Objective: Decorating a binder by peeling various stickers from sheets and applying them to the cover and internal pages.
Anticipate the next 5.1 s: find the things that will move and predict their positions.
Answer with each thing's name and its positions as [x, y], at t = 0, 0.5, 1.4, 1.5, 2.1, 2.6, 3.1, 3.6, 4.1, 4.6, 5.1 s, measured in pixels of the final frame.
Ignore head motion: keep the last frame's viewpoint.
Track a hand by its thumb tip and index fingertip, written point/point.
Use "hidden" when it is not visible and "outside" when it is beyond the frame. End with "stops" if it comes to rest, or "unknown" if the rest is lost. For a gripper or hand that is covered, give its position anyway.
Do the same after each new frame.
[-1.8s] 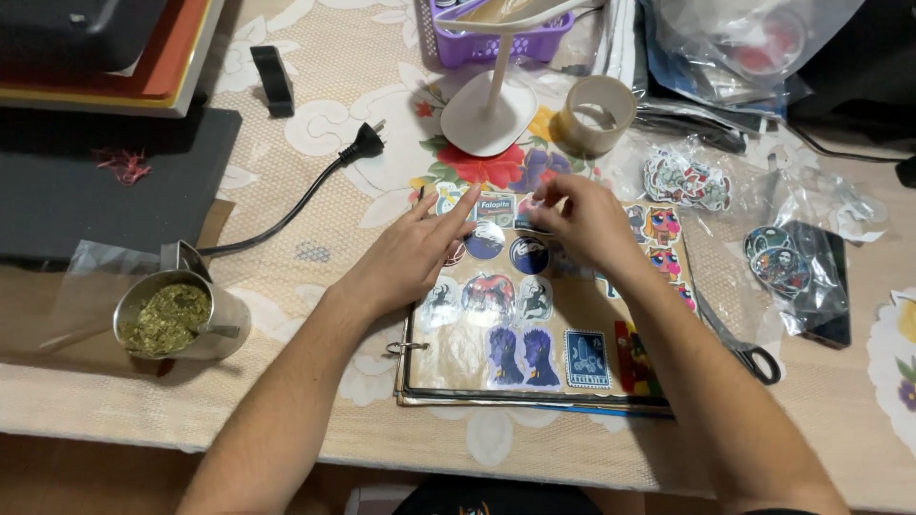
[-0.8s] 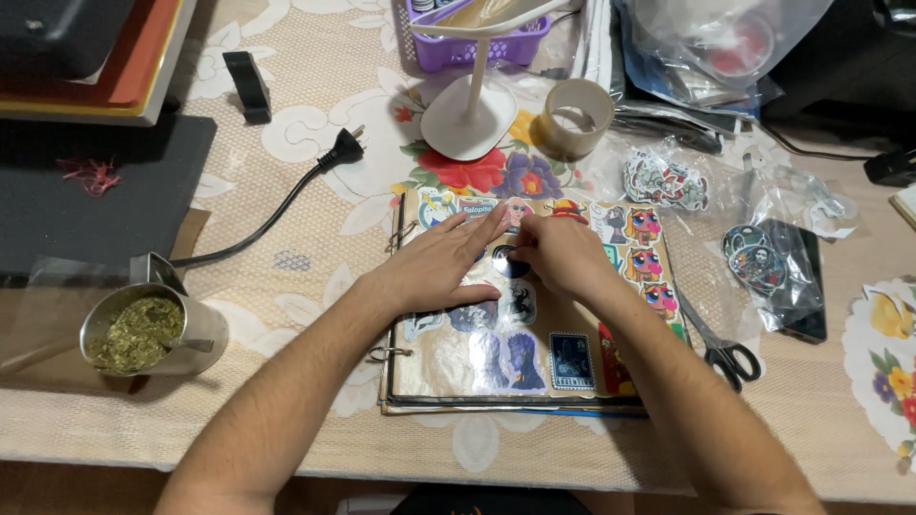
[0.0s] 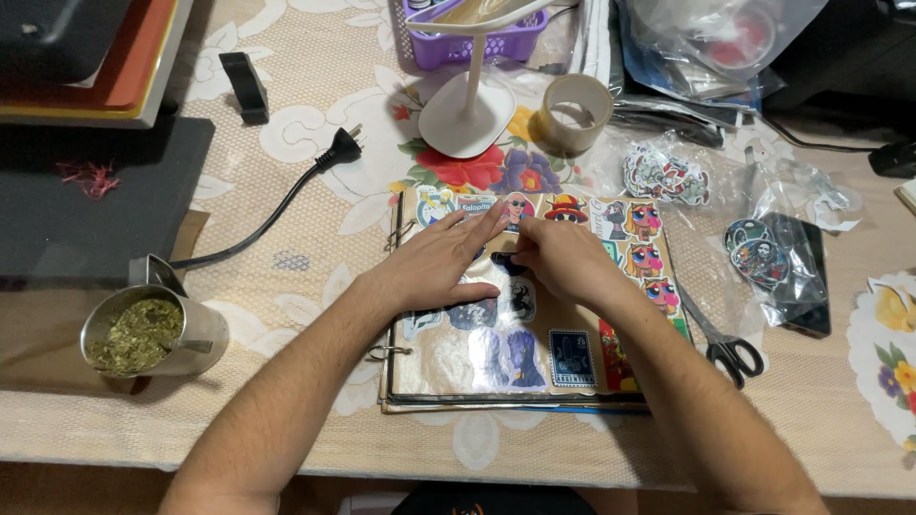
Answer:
straw hat skull sticker: [565, 212] [565, 212] [565, 212] [565, 212] [565, 212] [565, 212] [568, 220] [563, 221] [557, 217] [557, 205] [567, 189]
left hand: [498, 293]/[502, 201] [499, 294]/[502, 200] [493, 296]/[497, 200] [492, 296]/[496, 200] [493, 297]/[500, 201] [500, 286]/[526, 220] [534, 264]/[533, 186] [512, 248]/[529, 182] [514, 256]/[546, 196] [512, 257]/[543, 197] [515, 255]/[527, 175]
right hand: [525, 254]/[519, 256] [525, 257]/[524, 257] [509, 240]/[513, 231] [508, 240]/[513, 231] [514, 244]/[529, 220] [589, 245]/[591, 225] [563, 237]/[562, 206] [561, 239]/[556, 210] [559, 231]/[563, 224] [573, 210]/[575, 205] [580, 202]/[575, 194]

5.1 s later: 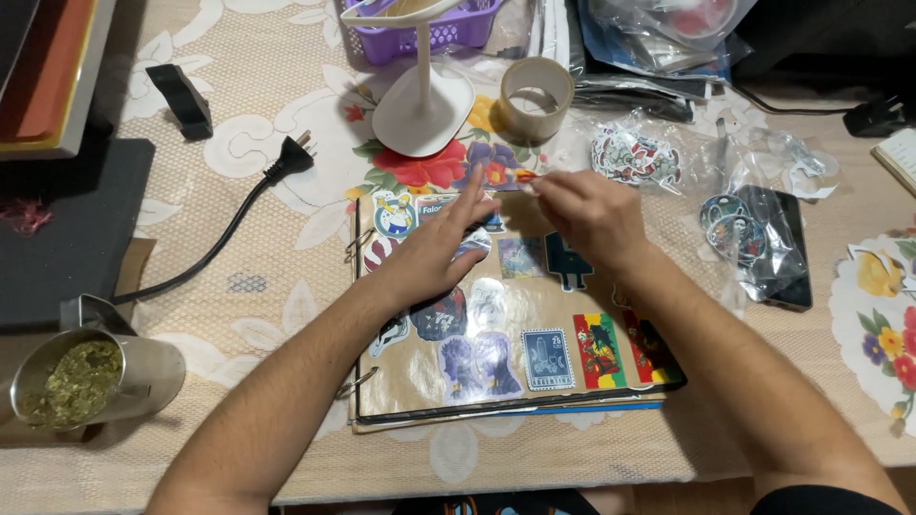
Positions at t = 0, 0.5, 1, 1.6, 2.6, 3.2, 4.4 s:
straw hat skull sticker: [528, 180] [521, 208] [520, 209] [519, 210] hidden [524, 205] [524, 205]
left hand: [481, 254]/[484, 169] [483, 253]/[487, 179] [482, 253]/[499, 187] [482, 251]/[502, 188] [546, 275]/[549, 189] [538, 271]/[569, 209] [538, 273]/[542, 184]
right hand: [544, 192]/[538, 184] [531, 233]/[521, 218] [530, 237]/[520, 220] [534, 237]/[518, 230] [577, 240]/[576, 202] [569, 207]/[584, 210] [572, 235]/[561, 220]

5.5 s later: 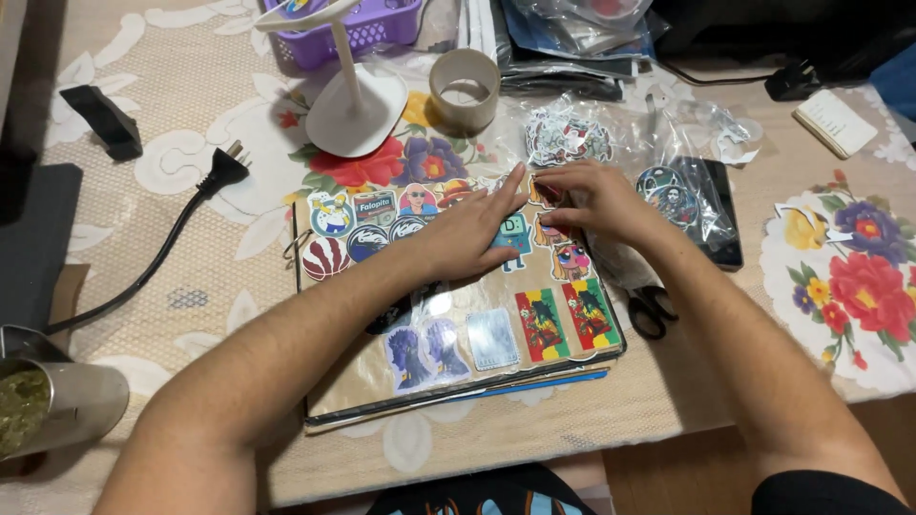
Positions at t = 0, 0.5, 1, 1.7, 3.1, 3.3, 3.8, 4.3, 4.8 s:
Powerpuff girl sticker: [544, 189] [543, 183] [573, 136] [537, 187] [542, 191] [543, 186] stops
clear bag of round dark stickers: [668, 197] [668, 197] [668, 197] [668, 197] [705, 213] stops
left hand: [517, 252]/[521, 165] [515, 253]/[519, 172] [516, 254]/[519, 173] [514, 253]/[519, 174] [512, 254]/[523, 183] [514, 256]/[523, 182] [464, 162]/[419, 87] [425, 296]/[377, 165] [450, 300]/[435, 173]
right hand: [540, 224]/[535, 183] [554, 193]/[552, 185] [579, 148]/[573, 143] [551, 210]/[540, 192] [582, 194]/[576, 179] [537, 223]/[527, 194] [531, 206]/[526, 193] [469, 260]/[464, 221] [472, 258]/[474, 228]

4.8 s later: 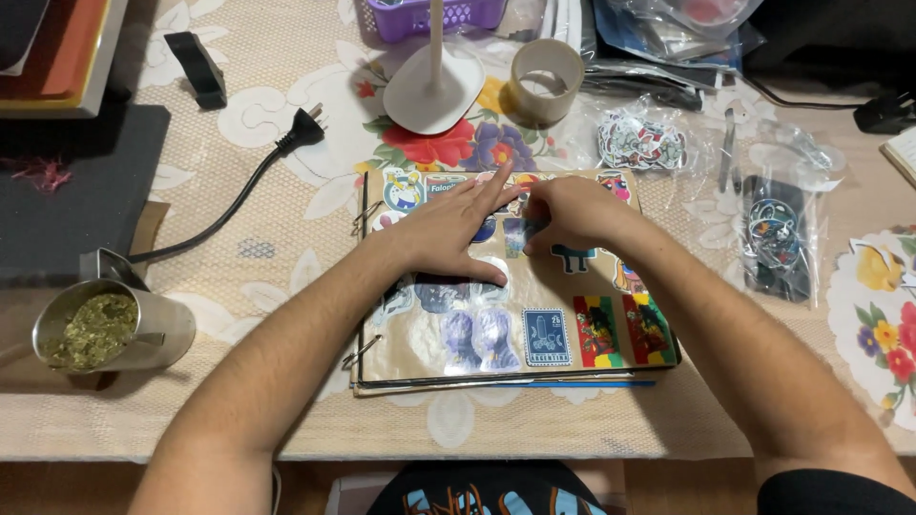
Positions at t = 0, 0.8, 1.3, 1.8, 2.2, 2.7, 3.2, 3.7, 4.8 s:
teal BMO robot sticker: [574, 252] [574, 252] [574, 252] [574, 252] [573, 244] [571, 233] stops
left hand: [508, 288]/[512, 161] [508, 285]/[514, 166] [502, 282]/[495, 148] [490, 288]/[490, 183] [488, 283]/[496, 188] [510, 260]/[524, 183] [542, 224]/[568, 160] [537, 225]/[566, 167] [514, 206]/[526, 124]
right hand: [530, 251]/[534, 221] [538, 226]/[537, 224] [531, 221]/[535, 223] [519, 217]/[524, 218] [524, 218]/[529, 203] [581, 238]/[582, 209] [574, 247]/[585, 218] [571, 232]/[588, 219] [570, 226]/[577, 223]

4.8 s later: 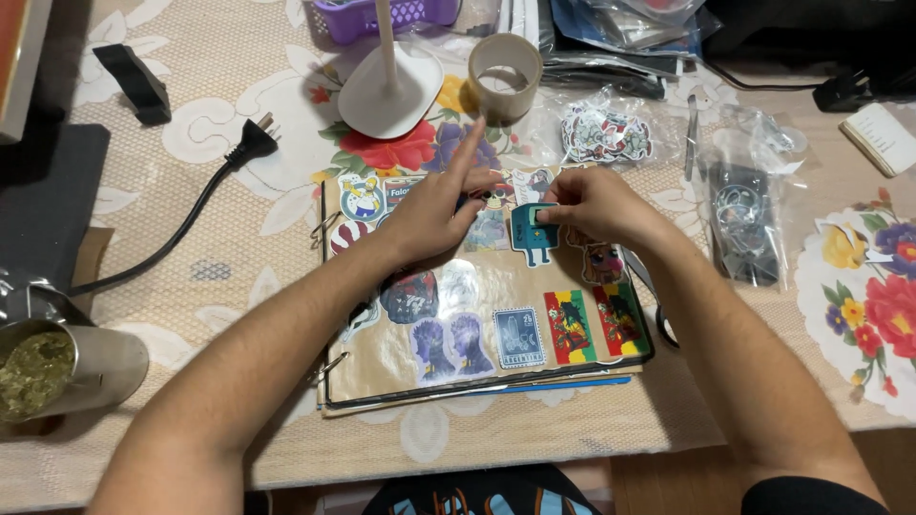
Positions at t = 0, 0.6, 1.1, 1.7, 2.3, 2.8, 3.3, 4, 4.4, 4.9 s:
Powerpuff girl sticker: [603, 263] [603, 263] [603, 263] [603, 263] [603, 263] [603, 263] [603, 263] [603, 263] [571, 265] [602, 258]
left hand: [479, 208]/[485, 124] [488, 241]/[521, 193] [555, 252]/[574, 186] [552, 257]/[571, 177] [553, 263]/[560, 158] [554, 261]/[559, 161] [536, 255]/[570, 176] [532, 254]/[569, 198] [533, 253]/[562, 187] [359, 223]/[291, 122]
right hand: [538, 225]/[546, 221] [536, 221]/[546, 198] [586, 234]/[595, 204] [583, 228]/[591, 223] [570, 219]/[574, 215] [561, 232]/[565, 223] [566, 223]/[579, 201] [628, 248]/[630, 232] [562, 267]/[563, 261] [477, 279]/[477, 262]

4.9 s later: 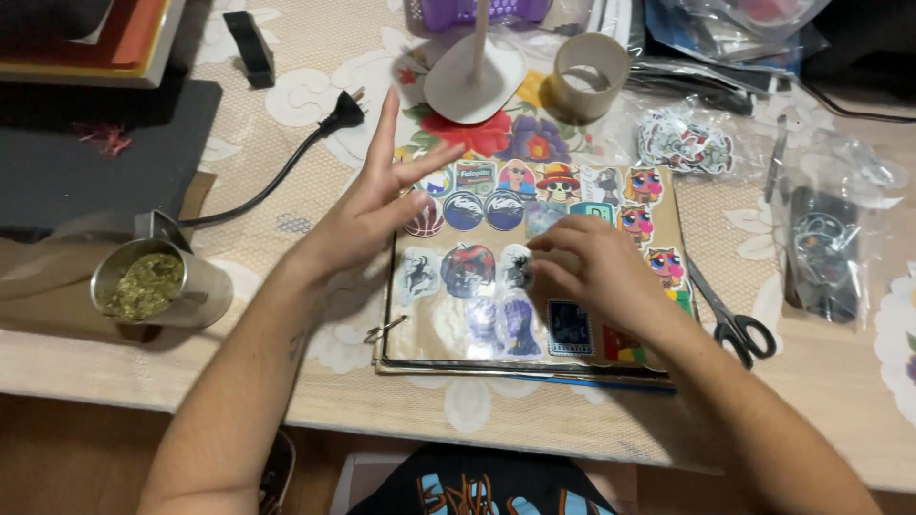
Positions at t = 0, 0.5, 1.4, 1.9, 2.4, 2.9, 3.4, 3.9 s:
white sticker with black figure: [418, 273] [410, 273] [403, 259] [405, 253] [401, 257] [406, 256] stops
dark red and black sticker: [468, 270] [468, 270] [468, 270] [468, 270] [468, 270] [461, 264] [465, 271] [468, 249]
left hand: [436, 191]/[386, 92] [425, 324]/[376, 182] [418, 318]/[371, 175] [389, 260]/[366, 169] [401, 265]/[403, 186] [418, 232]/[448, 165] [418, 238]/[451, 175] [416, 229]/[406, 142]
right hand: [531, 266]/[532, 251] [417, 275]/[427, 248] [416, 252]/[431, 250] [418, 243]/[429, 239] [476, 239]/[484, 222] [476, 277]/[482, 240] [481, 258]/[485, 256] [476, 230]/[485, 229]

